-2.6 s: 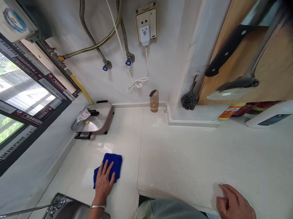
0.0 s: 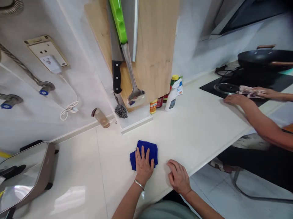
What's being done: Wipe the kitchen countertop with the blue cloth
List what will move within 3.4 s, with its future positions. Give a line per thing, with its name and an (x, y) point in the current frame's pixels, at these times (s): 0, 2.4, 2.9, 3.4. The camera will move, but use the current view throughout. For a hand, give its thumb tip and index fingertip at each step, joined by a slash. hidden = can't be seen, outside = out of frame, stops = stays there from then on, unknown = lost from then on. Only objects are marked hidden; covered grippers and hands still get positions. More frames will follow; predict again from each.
blue cloth: (144, 155) (181, 99) (190, 107) (208, 127)
right hand: (173, 174)/(167, 164) (175, 100)/(177, 97) (184, 110)/(184, 105) (202, 132)/(201, 124)

